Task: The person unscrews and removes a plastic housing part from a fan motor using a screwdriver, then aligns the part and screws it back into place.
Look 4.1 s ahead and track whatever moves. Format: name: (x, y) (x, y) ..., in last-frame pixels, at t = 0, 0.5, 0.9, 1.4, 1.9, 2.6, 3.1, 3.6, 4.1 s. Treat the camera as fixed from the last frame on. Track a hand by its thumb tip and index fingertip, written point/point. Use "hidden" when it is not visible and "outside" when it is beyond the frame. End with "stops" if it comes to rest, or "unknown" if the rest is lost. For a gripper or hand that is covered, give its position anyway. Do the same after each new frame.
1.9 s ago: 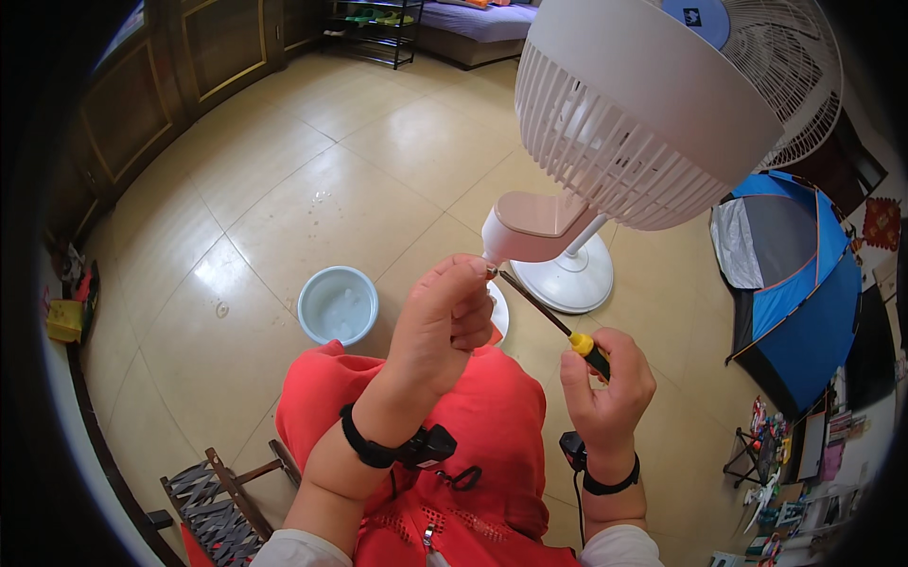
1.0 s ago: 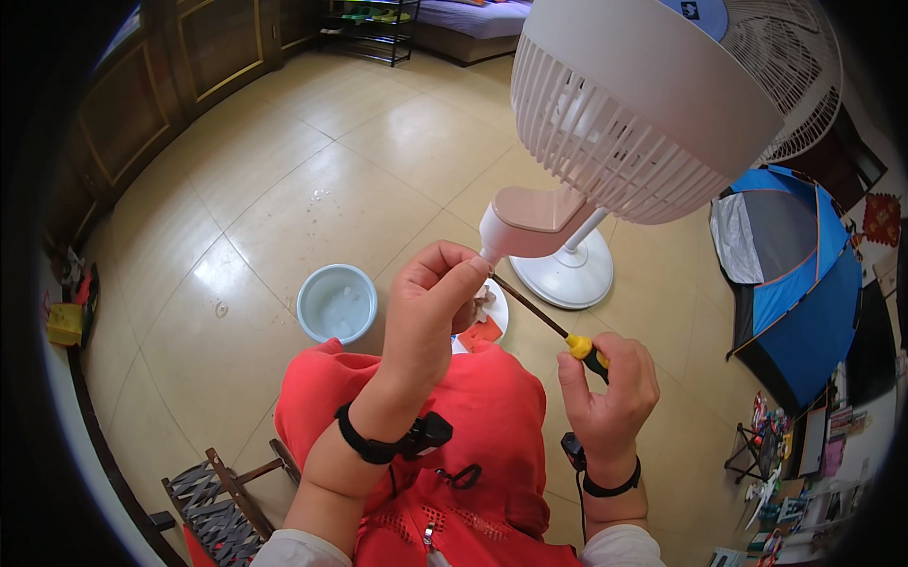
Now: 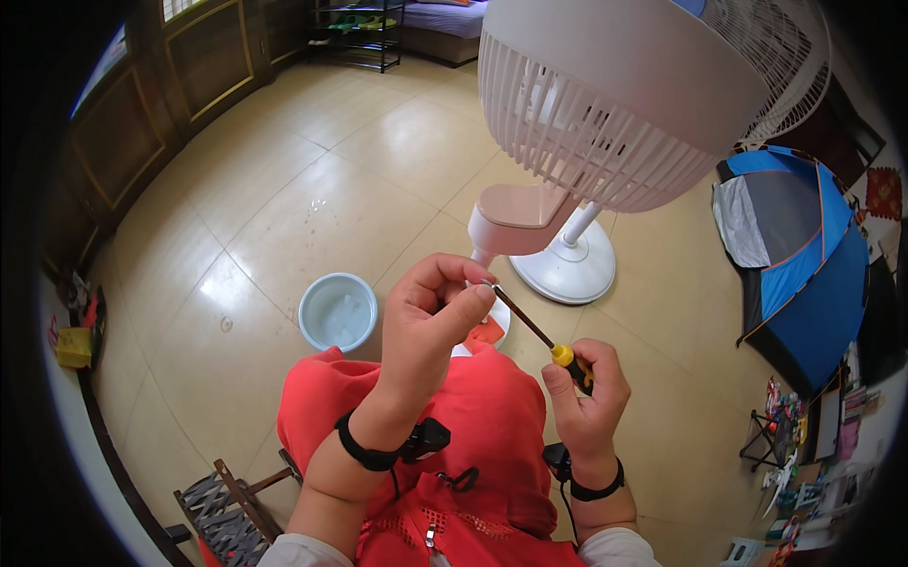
yellow and black screwdriver: (552, 346) (549, 350) (543, 352) (593, 319) (578, 300) (550, 287) (524, 265) (593, 318) (649, 364)
small silver screw: (487, 282) (499, 288) (502, 292) (595, 245) (635, 243) (647, 220) (615, 183) (683, 272) (732, 329)
white and beige pedestal fan: (593, 136) (593, 136) (593, 136) (593, 136) (593, 136) (593, 136) (593, 136) (631, 140) (625, 146)
left hand: (485, 290)/(485, 281) (497, 295)/(492, 283) (506, 306)/(499, 279) (464, 231)/(481, 226) (490, 185)/(493, 172) (462, 215)/(469, 183) (460, 204)/(462, 176) (505, 257)/(489, 201) (508, 260)/(506, 222)
right hand: (547, 365)/(572, 356) (541, 369)/(562, 357) (539, 372)/(553, 359) (589, 345)/(584, 327) (579, 321)/(558, 308) (549, 307)/(521, 291) (523, 286)/(494, 271) (592, 333)/(563, 321) (651, 382)/(622, 363)

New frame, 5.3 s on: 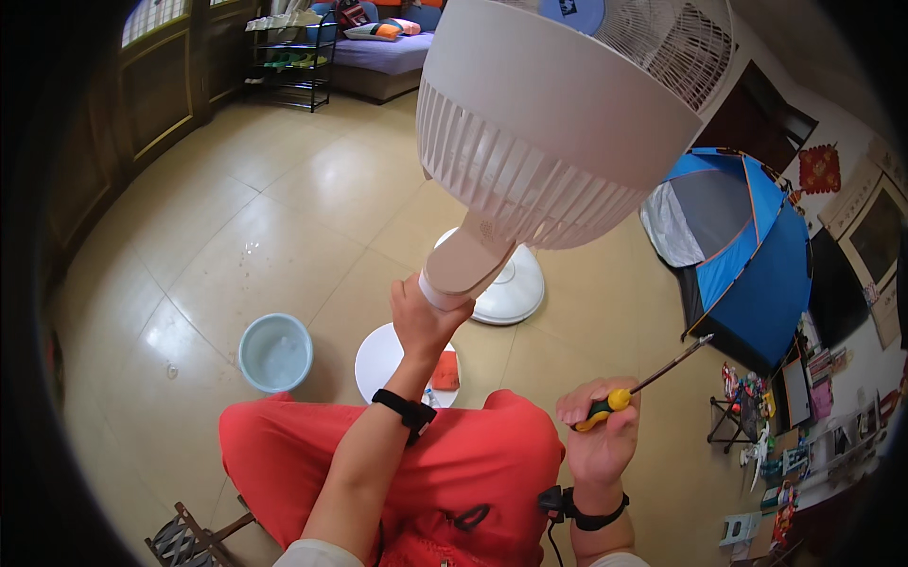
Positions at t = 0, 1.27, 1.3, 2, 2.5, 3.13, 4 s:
yellow and black screwdriver: (630, 393) (535, 320) (536, 320) (528, 305) (513, 304) (501, 301) (519, 312)
small silver screw: (707, 339) (528, 222) (526, 224) (526, 200) (503, 192) (508, 176) (534, 196)
white and beige pedestal fan: (532, 167) (575, 187) (572, 185) (537, 161) (542, 161) (525, 169) (528, 149)
left hand: (467, 302)/(433, 279) (659, 113)/(664, 56) (664, 116)/(666, 60) (664, 113)/(656, 50) (648, 106)/(650, 50) (601, 101)/(631, 46) (606, 116)/(633, 44)
right hand: (638, 418)/(602, 397) (544, 339)/(523, 329) (546, 340)/(524, 329) (537, 322)/(524, 314) (527, 321)/(506, 317) (509, 322)/(493, 318) (531, 331)/(511, 326)

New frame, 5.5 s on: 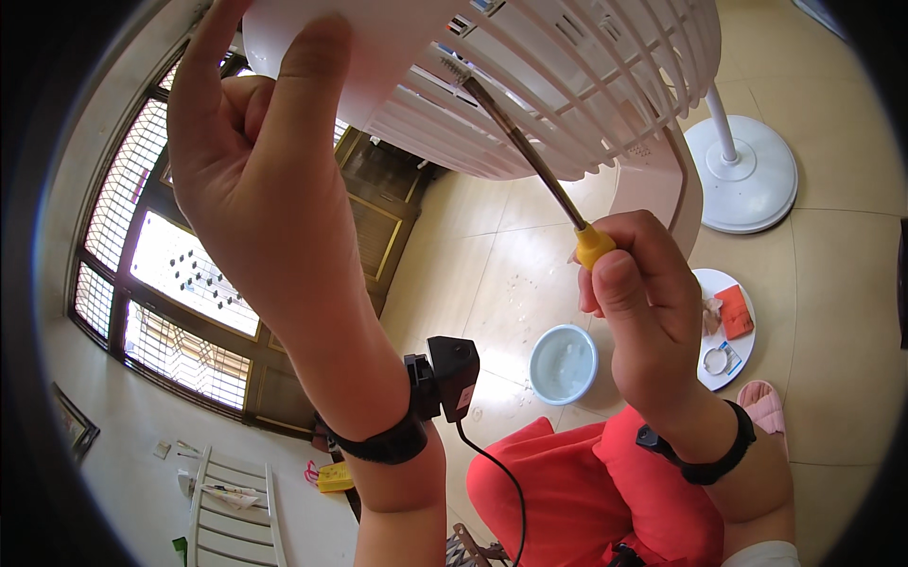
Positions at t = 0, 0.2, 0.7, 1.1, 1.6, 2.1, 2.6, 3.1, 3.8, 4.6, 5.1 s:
yellow and black screwdriver: (583, 228) (583, 224) (580, 215) (586, 208) (594, 198) (595, 190) (600, 176) (613, 176) (619, 169) stops
small silver screw: (455, 68) (456, 66) (448, 55) (448, 51) (448, 47) (443, 44) (448, 43) (482, 50) (530, 47) (534, 41) (533, 39)
white and beige pedestal fan: (532, 78) (535, 81) (537, 79) (532, 76) (533, 83) (531, 83) (534, 76) (524, 40) outside (469, 19) (463, 19)
left hand: (360, 22)/outside (417, 4)/outside (384, 17)/outside (372, 26)/outside (373, 32)/(275, 3) (365, 35)/(270, 7) (362, 26)/(269, 4) (356, 17)/outside (356, 5)/outside (336, 16)/outside (341, 5)/outside
right hand: (607, 255)/(591, 263) (607, 249)/(585, 258) (593, 239)/(590, 255) unknown

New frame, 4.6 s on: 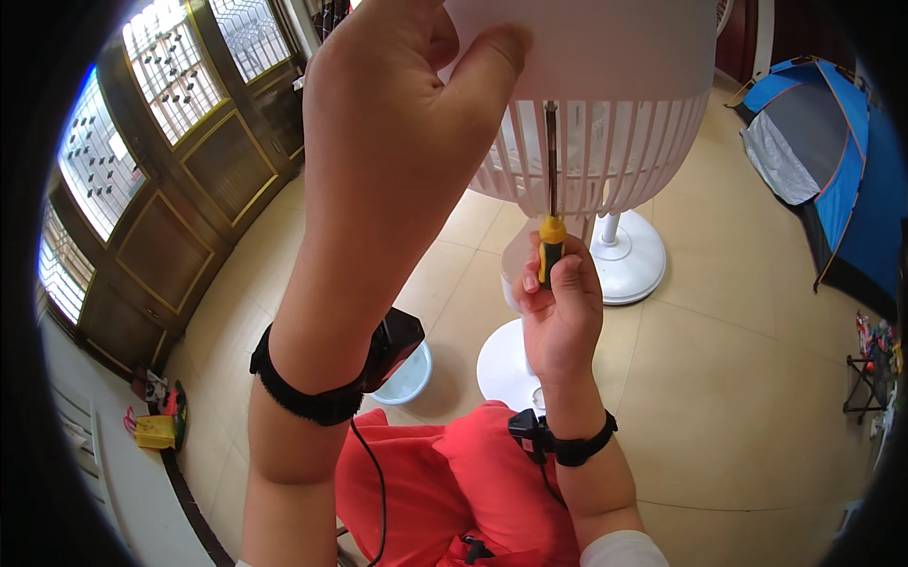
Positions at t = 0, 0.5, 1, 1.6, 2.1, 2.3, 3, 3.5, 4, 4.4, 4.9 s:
white and beige pedestal fan: (589, 111) (585, 106) (589, 103) (586, 104) (587, 103) (586, 100) (589, 94) (589, 94) (586, 91) (589, 97) (581, 91)
left hand: (526, 32)/outside (534, 27)/outside (529, 26)/outside (534, 25)/outside (508, 43)/outside (517, 37)/outside (503, 34)/outside (507, 48)/outside (505, 52)/outside (493, 61)/outside (485, 56)/outside
right hand: (564, 251)/(552, 233) (567, 253)/(547, 232) (551, 253)/(545, 239) (548, 257)/(549, 247) (570, 257)/(542, 250) (551, 262)/(548, 248) (577, 247)/(538, 247) (582, 246)/(547, 242) (536, 258)/(558, 233) (583, 250)/(550, 241) (540, 256)/(569, 245)

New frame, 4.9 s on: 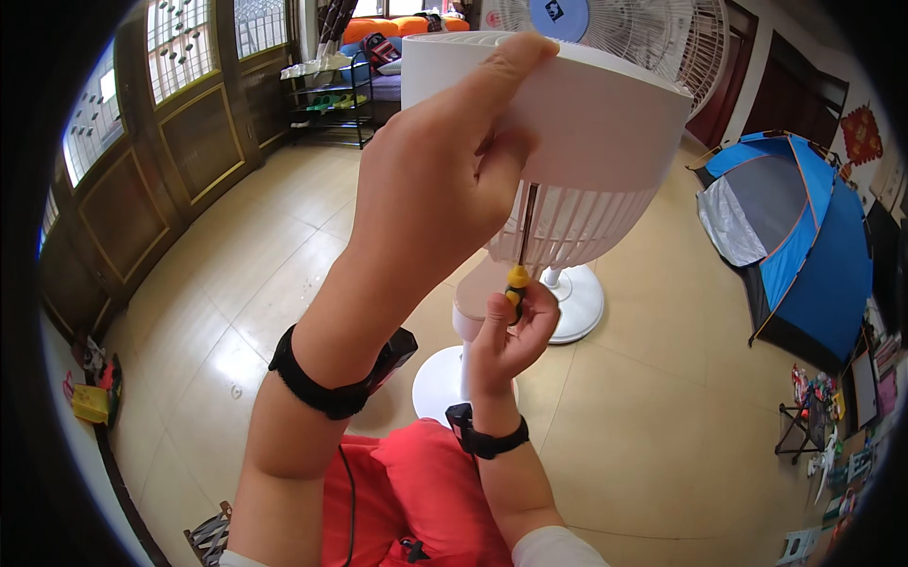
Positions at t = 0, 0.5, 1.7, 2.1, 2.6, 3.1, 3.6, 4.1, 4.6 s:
right hand: (498, 294)/(523, 287) (540, 276)/(501, 304) (521, 290)/(508, 272) (500, 299)/(523, 292) (520, 304)/(504, 287) (522, 296)/(513, 286) (494, 287)/(528, 289) (540, 298)/(503, 294) (519, 296)/(517, 289)

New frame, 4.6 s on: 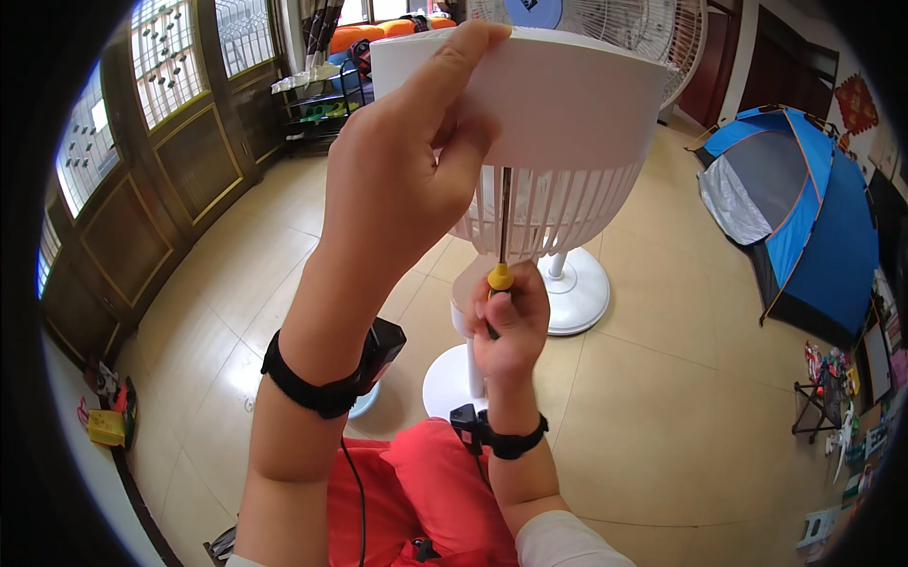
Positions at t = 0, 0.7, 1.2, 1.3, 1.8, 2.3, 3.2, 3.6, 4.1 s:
yellow and black screwdriver: (501, 266) (503, 264) (526, 315) (574, 324) (561, 314) (559, 314) (542, 295) (537, 299) (529, 304)
white and beige pedestal fan: (536, 164) (538, 165) (514, 174) (493, 173) (547, 170) (570, 171) (527, 143) (527, 138) (532, 152)
left hand: (470, 129)/(495, 40) (468, 130)/(487, 39) (460, 147)/(438, 31) (405, 173)/(370, 94) (470, 339)/(453, 293) (498, 370)/(500, 332) (492, 385)/(466, 357) (493, 389)/(461, 373) (493, 407)/(458, 387)
right hand: (501, 288)/(501, 282) (501, 290)/(506, 278) (516, 333)/(517, 323) (536, 344)/(551, 339) (549, 298)/(550, 279) (552, 298)/(542, 287) (531, 293)/(505, 293) (526, 300)/(501, 297) (518, 307)/(494, 307)

